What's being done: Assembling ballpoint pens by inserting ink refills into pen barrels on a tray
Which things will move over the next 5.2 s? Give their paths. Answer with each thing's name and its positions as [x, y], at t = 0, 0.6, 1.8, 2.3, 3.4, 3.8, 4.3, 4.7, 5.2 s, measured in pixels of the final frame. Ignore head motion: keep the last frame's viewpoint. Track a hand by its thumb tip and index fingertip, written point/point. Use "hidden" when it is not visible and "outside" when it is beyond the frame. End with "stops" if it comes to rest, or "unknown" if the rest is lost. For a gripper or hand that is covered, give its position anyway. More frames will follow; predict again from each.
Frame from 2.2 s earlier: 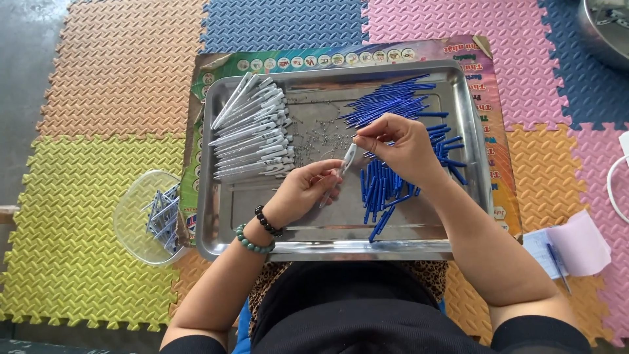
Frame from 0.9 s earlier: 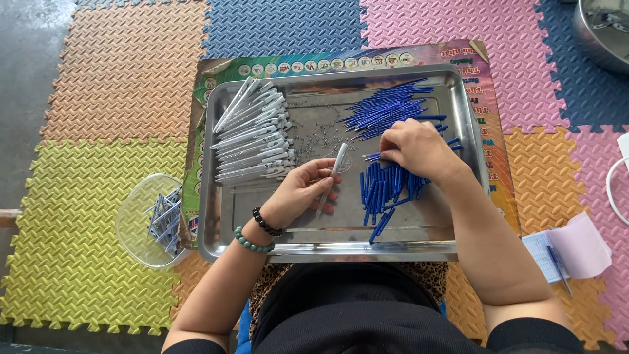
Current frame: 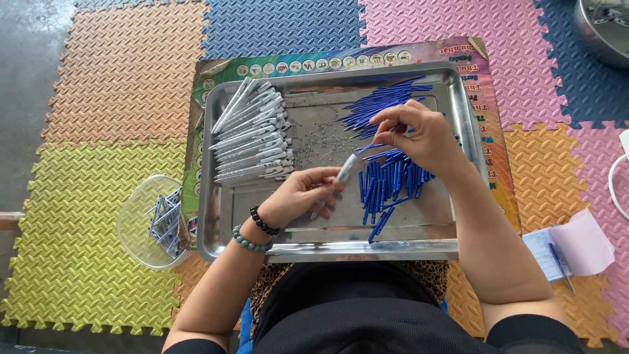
clear pen barrel with white clip: [336, 183] [339, 191] [294, 150] [299, 154] [311, 161] [317, 164] [328, 174] [340, 184] [341, 184]
pile of short blue pen plungers: [395, 180] [395, 180] [383, 155] [358, 152] stops
left hand: [333, 187]/[342, 170] [336, 194]/[346, 177] [287, 155]/[286, 130] [293, 158]/[296, 136] [310, 163]/[314, 141] [317, 171]/[318, 146] [328, 180]/[333, 157] [338, 193]/[346, 169] [340, 191]/[347, 168]
right hand: [376, 139]/[375, 121] [372, 128]/[379, 106] [318, 188]/[308, 179] [371, 117]/[361, 111] [348, 202]/[351, 194] [348, 166]/[349, 160] [352, 140]/[355, 139] [359, 135]/[355, 123] [364, 132]/[359, 123]

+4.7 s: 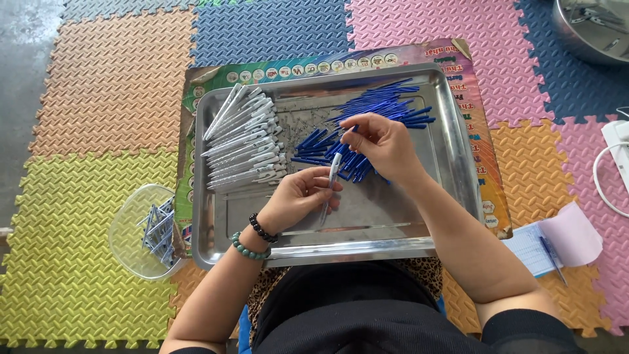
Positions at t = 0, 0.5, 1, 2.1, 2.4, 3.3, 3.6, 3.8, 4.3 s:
clear pen barrel with white clip: [330, 185] [331, 185] [330, 183] [330, 186] [329, 185] [332, 190] [334, 191] [332, 191] [149, 163]
left hand: [329, 193]/[335, 169] [330, 192]/[336, 168] [328, 189]/[334, 166] [329, 190]/[333, 169] [327, 190]/[334, 170] [330, 195]/[338, 174] [332, 197]/[338, 174] [329, 195]/[336, 173] [152, 181]/[145, 158]
right hand: [346, 136]/[343, 124] [352, 133]/[346, 124] [347, 136]/[341, 136] [340, 145]/[346, 153] [342, 145]/[341, 150] [345, 150]/[348, 153] [344, 150]/[351, 154] [343, 149]/[349, 154] [334, 150]/[331, 145]

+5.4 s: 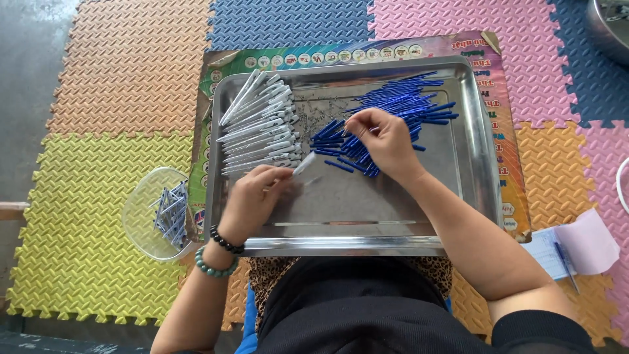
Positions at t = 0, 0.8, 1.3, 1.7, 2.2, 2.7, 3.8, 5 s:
clear pen barrel with white clip: [290, 177] [333, 166] [331, 163] [329, 165] [336, 169] [332, 167] [339, 175] [341, 178]
thin blue ink refill: hidden hidden hidden [374, 116] [367, 130] [366, 152] hidden hidden
short blue pen plunger: hidden hidden hidden hidden hidden hidden [363, 129] [354, 138]
left hand: [288, 181]/[294, 172] [331, 171]/[337, 163] [329, 170]/[333, 161] [329, 170]/[333, 161] [333, 178]/[336, 171] [329, 170]/[334, 158] [339, 180]/[344, 163] [338, 182]/[346, 166]
right hand: [345, 124]/[346, 126] [354, 130]/[353, 130] [393, 109]/[393, 107] [377, 111]/[376, 109] [381, 116]/[371, 116] [384, 161]/[380, 151] [367, 125]/[370, 103] [356, 136]/[353, 142]

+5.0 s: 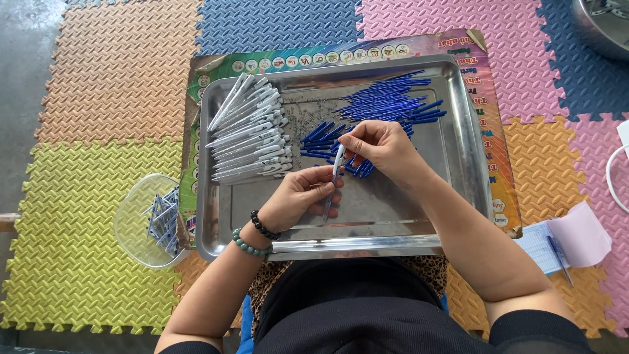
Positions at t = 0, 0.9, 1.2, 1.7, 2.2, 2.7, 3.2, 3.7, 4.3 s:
clear pen barrel with white clip: [333, 181] [327, 180] [142, 157] hidden hidden hidden hidden hidden hidden
clear pen barrel with white clip: hidden hidden hidden hidden [262, 195] [325, 170] [330, 167] [327, 168] [324, 168]
left hand: [331, 185]/[338, 169] [320, 187]/[330, 172] [151, 179]/[138, 156] [206, 172]/[211, 160] [247, 179]/[248, 168] [320, 179]/[327, 172] [326, 176]/[333, 169] [324, 175]/[331, 169] [323, 173]/[327, 165]
right hand: [346, 138]/[344, 144] [348, 129]/[342, 133] [334, 155]/[333, 152] [310, 167]/[307, 167] [325, 141]/[325, 143] [359, 113]/[357, 116] [353, 123]/[352, 126] [385, 110]/[378, 105] [382, 111]/[382, 108]

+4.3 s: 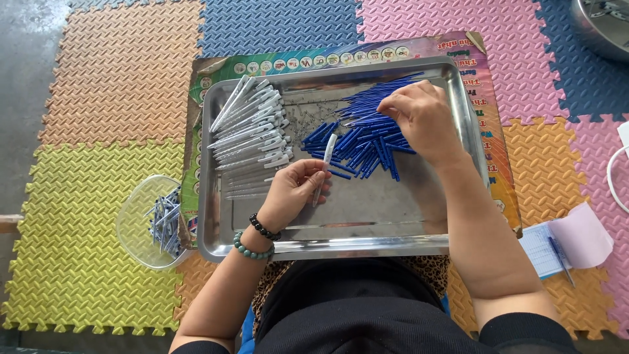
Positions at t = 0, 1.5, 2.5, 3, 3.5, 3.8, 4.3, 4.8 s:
clear pen barrel with white clip: [323, 168] [326, 172] [332, 178] [330, 176] [290, 158] [118, 167] hidden hidden
clear pen barrel with white clip: hidden hidden hidden hidden hidden [262, 197] [262, 197] [274, 204]
left hand: [322, 173]/[326, 165] [323, 178]/[328, 169] [330, 184]/[336, 171] [328, 183]/[334, 171] [286, 172]/[287, 155] [122, 184]/[114, 174] [231, 199]/[235, 185] [263, 203]/[267, 199]
right hand: [380, 111]/[379, 108] [351, 133]/[348, 132] [355, 126]/[353, 122] [346, 138]/[345, 139] [343, 137]/[342, 133] [310, 166]/[305, 161] [308, 168]/[310, 162] [337, 142]/[331, 135]

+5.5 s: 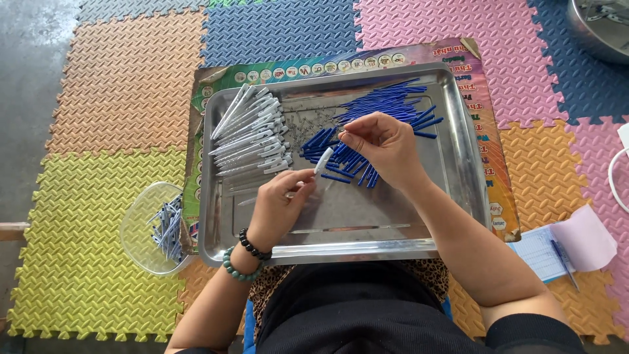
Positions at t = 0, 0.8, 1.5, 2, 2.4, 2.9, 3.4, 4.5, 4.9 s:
clear pen barrel with white clip: [311, 177] [323, 177] [320, 178] [320, 179] [324, 181] [312, 174] [315, 177] [322, 181] [323, 181]
thin blue ink refill: hidden hidden [362, 125] [360, 131] [345, 146] hidden hidden hidden hidden
short blue pen plunger: hidden hidden hidden hidden hidden hidden [341, 136] [342, 145] [340, 149]
right hand: [347, 139]/[345, 130] [343, 144]/[340, 143] [375, 118]/[374, 117] [375, 120]/[371, 118] [351, 138]/[348, 135] [349, 139]/[348, 136] [349, 134]/[344, 131] [346, 141]/[342, 138] [341, 148]/[342, 151]

